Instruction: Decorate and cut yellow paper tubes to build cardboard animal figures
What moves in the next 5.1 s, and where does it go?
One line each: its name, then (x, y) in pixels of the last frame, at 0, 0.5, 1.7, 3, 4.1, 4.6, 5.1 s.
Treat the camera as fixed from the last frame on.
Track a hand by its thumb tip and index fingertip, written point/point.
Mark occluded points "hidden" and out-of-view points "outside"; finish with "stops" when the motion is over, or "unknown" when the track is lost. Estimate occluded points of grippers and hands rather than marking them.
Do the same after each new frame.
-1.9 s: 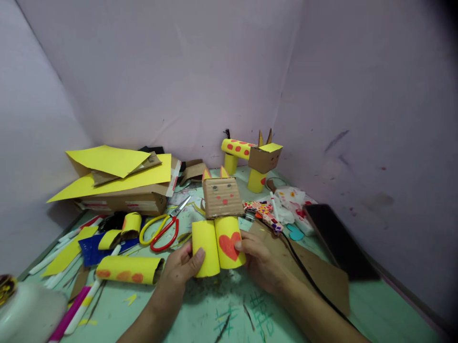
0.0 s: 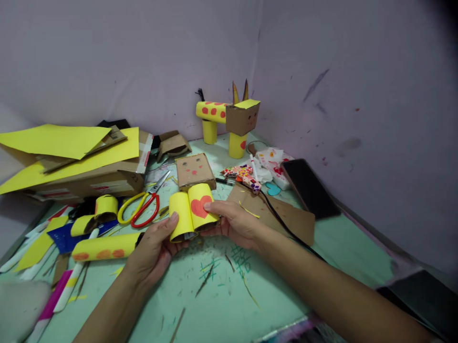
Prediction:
cardboard animal head on yellow tube with red heart: (198, 185) (197, 185) (199, 165) hidden (182, 154) stops
plain short yellow paper tube: (181, 215) (182, 220) (180, 225) (181, 226) (207, 227) stops
left hand: (182, 214)/(186, 211) (190, 225)/(189, 210) (188, 231)/(180, 213) (189, 229)/(178, 213) unknown
right hand: (203, 206)/(195, 208) (211, 218)/(204, 212) (205, 203)/(196, 190) unknown

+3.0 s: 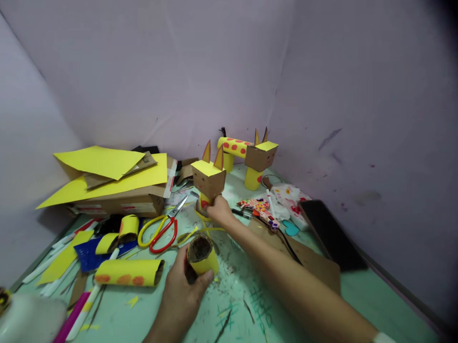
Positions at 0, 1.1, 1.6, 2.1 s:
plain short yellow paper tube: (203, 258) (232, 265) stops

